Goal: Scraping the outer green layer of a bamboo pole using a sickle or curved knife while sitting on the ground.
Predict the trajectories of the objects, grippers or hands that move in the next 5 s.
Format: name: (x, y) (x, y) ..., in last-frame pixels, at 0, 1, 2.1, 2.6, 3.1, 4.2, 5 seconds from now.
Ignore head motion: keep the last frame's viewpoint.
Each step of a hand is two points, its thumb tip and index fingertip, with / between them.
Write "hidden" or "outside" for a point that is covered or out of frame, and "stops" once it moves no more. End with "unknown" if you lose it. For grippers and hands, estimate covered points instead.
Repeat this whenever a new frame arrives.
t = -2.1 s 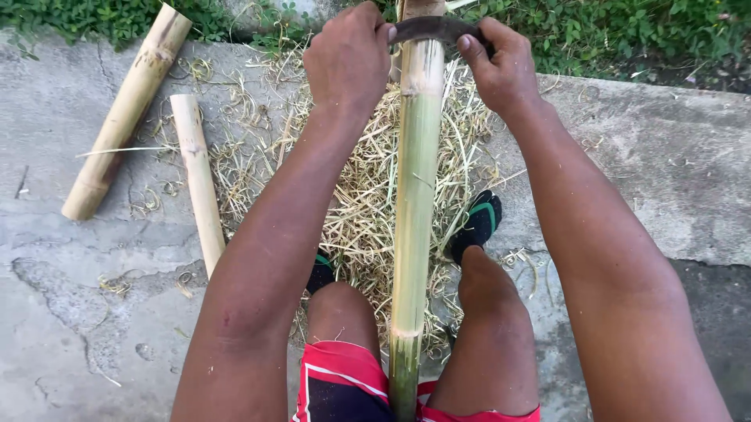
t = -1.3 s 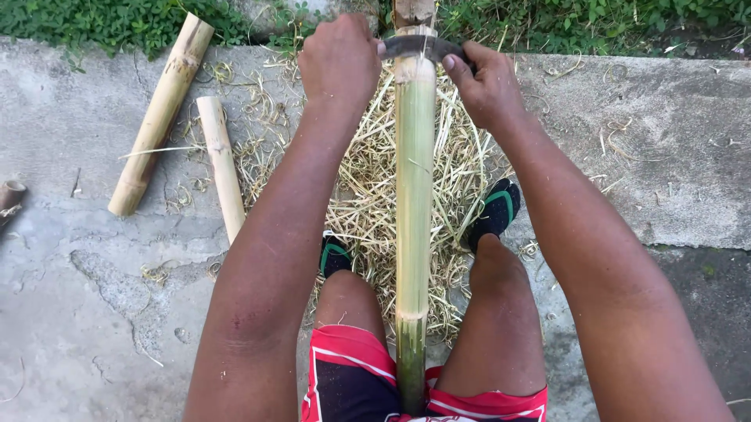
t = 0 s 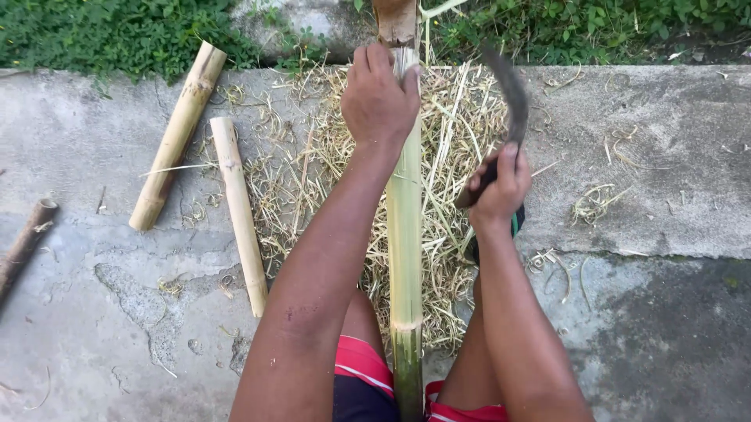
long green partly scraped bamboo pole: (405, 229) (426, 234) (426, 234) (426, 234) (426, 234) (419, 240) (430, 240)
curved sickle knife: (516, 123) (504, 126) (478, 97) (456, 52) (459, 75) (487, 101) (436, 101)
left hand: (423, 67)/(388, 61) (258, 209)/(266, 214) (370, 51)/(353, 39) (406, 39)/(391, 40) (404, 65)/(390, 78) (424, 215)/(431, 213) (370, 123)/(372, 131)
right hand: (511, 146)/(499, 157) (507, 135)/(491, 153) (483, 110)/(480, 129) (455, 55)/(459, 74) (462, 81)/(464, 100) (492, 135)/(500, 131) (469, 97)/(460, 95)

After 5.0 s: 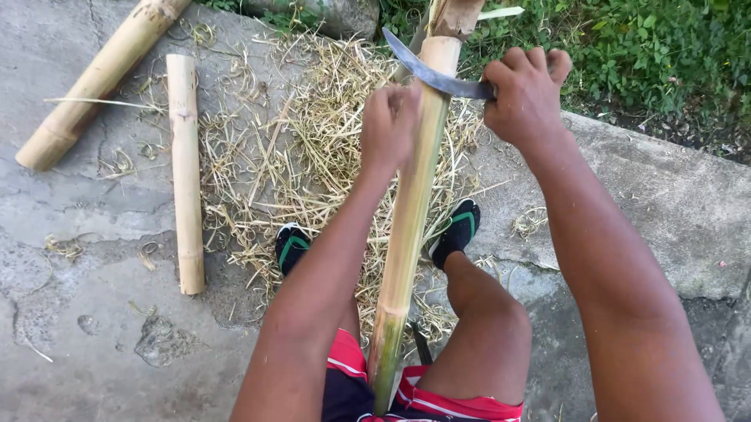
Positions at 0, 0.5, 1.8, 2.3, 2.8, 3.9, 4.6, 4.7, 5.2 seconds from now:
long green partly scraped bamboo pole: (408, 223) (408, 223) (408, 223) (417, 228) (424, 224) (424, 210) stops
curved sickle knife: (467, 89) (466, 63) (479, 57) (476, 77) (477, 75) (483, 66) (480, 69) (482, 43) (479, 67)
left hand: (413, 92)/(400, 102) (398, 27)/(411, 50) (423, 7)/(428, 33) (450, 121)/(440, 118) (467, 116)/(433, 117) (438, 22)/(447, 49) (422, 32)/(436, 52) (419, 22)/(433, 39) (418, 43)/(431, 59)
right hand: (498, 93)/(492, 90) (495, 64)/(487, 60) (499, 65)/(490, 58) (500, 80)/(493, 72) (505, 81)/(498, 73) (512, 58)/(503, 51) (514, 62)/(508, 59) (514, 61)/(507, 55) (515, 60)/(508, 52)

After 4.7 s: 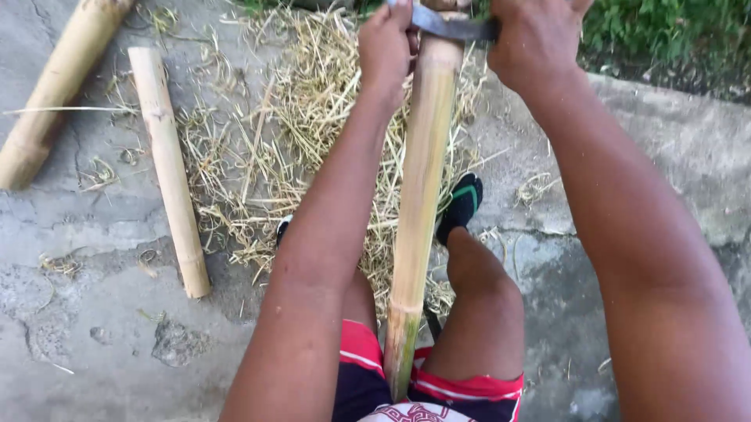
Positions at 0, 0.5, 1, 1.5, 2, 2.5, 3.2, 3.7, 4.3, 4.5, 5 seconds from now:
long green partly scraped bamboo pole: (419, 209) (419, 209) (419, 209) (419, 209) (419, 209) (429, 217) (435, 222) stops
curved sickle knife: (472, 29) (470, 56) (465, 26) (452, 43) (455, 30) (473, 41) (476, 69) (479, 32) (473, 59) (474, 55) (469, 51)
left hand: (402, 9)/(419, 27) (402, 32)/(418, 49) (399, 15)/(414, 33) (394, 16)/(401, 38) (390, 3)/(401, 24) (437, 191)/(454, 189) (434, 88)/(412, 100) outside/(425, 27) (428, 1)/(431, 32) outside/(434, 24) (437, 4)/(445, 31)
right hand: (506, 46)/(498, 40) (508, 47)/(500, 38) (500, 40)/(496, 19) (490, 36)/(489, 27) (486, 36)/(486, 15) (502, 42)/(496, 35) (503, 66)/(498, 62) (500, 46)/(495, 42) (493, 62)/(487, 52) (495, 54)/(489, 45) (479, 42)/(479, 43)

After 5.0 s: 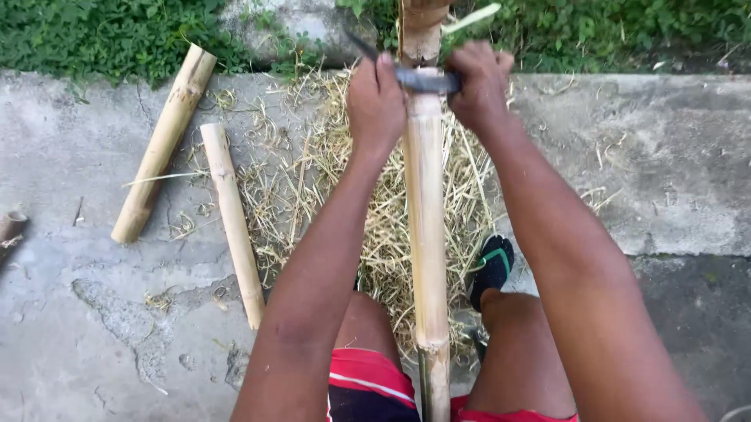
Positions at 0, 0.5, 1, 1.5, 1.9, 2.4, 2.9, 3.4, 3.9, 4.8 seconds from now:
curved sickle knife: (434, 83) (445, 83) (440, 80) (437, 99) (442, 84) (448, 116) (448, 104) (449, 73) (447, 67) (445, 65)
left hand: (384, 53)/(400, 73) (376, 72)/(393, 92) (373, 71)/(390, 87) (374, 82)/(391, 94) (392, 133)/(403, 129) (447, 177)/(402, 154) (397, 75)/(404, 90) (419, 45)/(420, 61) (421, 26)/(421, 45) (408, 25)/(410, 51)
right hand: (451, 69)/(449, 72) (479, 67)/(474, 72) (472, 73)/(465, 66) (471, 72)/(469, 68) (478, 93)/(466, 81) (481, 108)/(473, 104) (472, 101)/(465, 96) (455, 69)/(455, 74) (452, 68)/(455, 66) (465, 78)/(460, 71)

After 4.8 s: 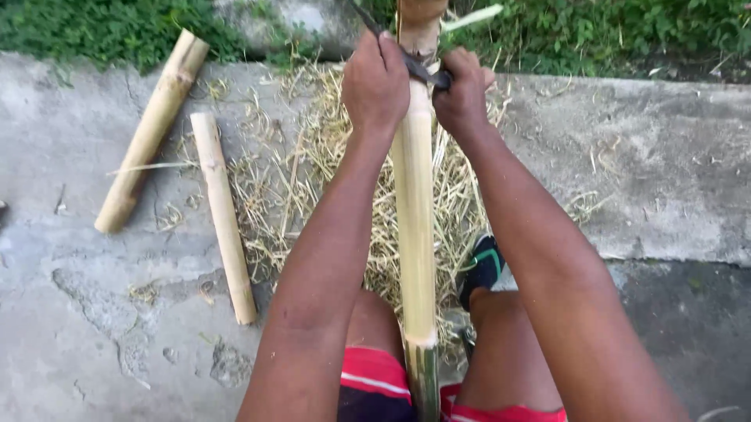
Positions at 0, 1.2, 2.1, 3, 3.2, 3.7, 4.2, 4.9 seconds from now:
curved sickle knife: (427, 75) (424, 96) (423, 100) (435, 136) (438, 130) (425, 61) (424, 58) (416, 58)
left hand: (388, 35)/(391, 60) (359, 69)/(371, 88) (358, 71)/(379, 85) (423, 165)/(392, 148) (406, 148)/(387, 138) (358, 33)/(374, 51) (365, 24)/(376, 50) (371, 31)/(374, 59)
right hand: (448, 88)/(443, 81) (458, 83)/(451, 83) (461, 84)/(452, 79) (460, 138)/(454, 131) (464, 130)/(458, 121) (457, 50)/(452, 53) (453, 62)/(443, 58) (431, 55)/(435, 49)

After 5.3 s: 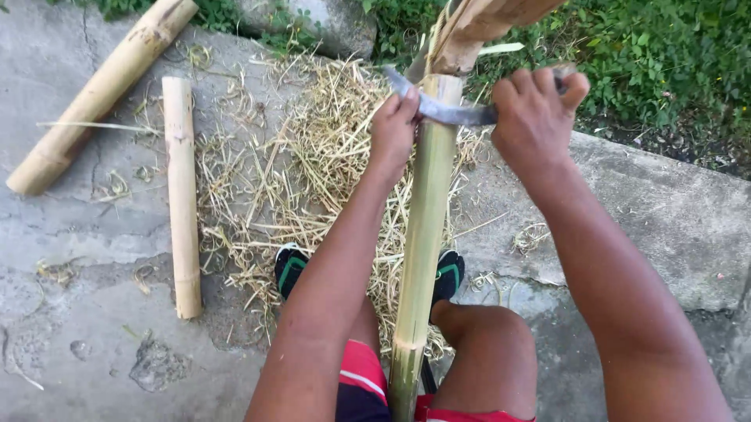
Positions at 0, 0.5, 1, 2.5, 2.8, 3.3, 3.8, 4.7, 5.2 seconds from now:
long green partly scraped bamboo pole: (422, 249) (422, 249) (417, 245) (419, 245) (419, 245) (419, 245) (419, 245) (410, 254) (316, 239)
curved sickle knife: (472, 115) (468, 101) (464, 98) (462, 103) (460, 90) (464, 98) (522, 193) (505, 304) (497, 295)
left hand: (413, 92)/(425, 108) (408, 69)/(426, 81) (444, 161)/(434, 143) (404, 67)/(419, 83) (404, 58)/(419, 76) (418, 58)/(426, 79) (382, 232)/(382, 197) (409, 320)/(407, 311) (341, 309)/(343, 300)
right hand: (512, 105)/(503, 103) (508, 94)/(503, 90) (501, 106)/(494, 99) (501, 95)/(494, 86) (500, 85)/(495, 77) (490, 97)/(485, 92) (514, 195)/(520, 197) (502, 322)/(513, 309) (497, 313)/(506, 301)

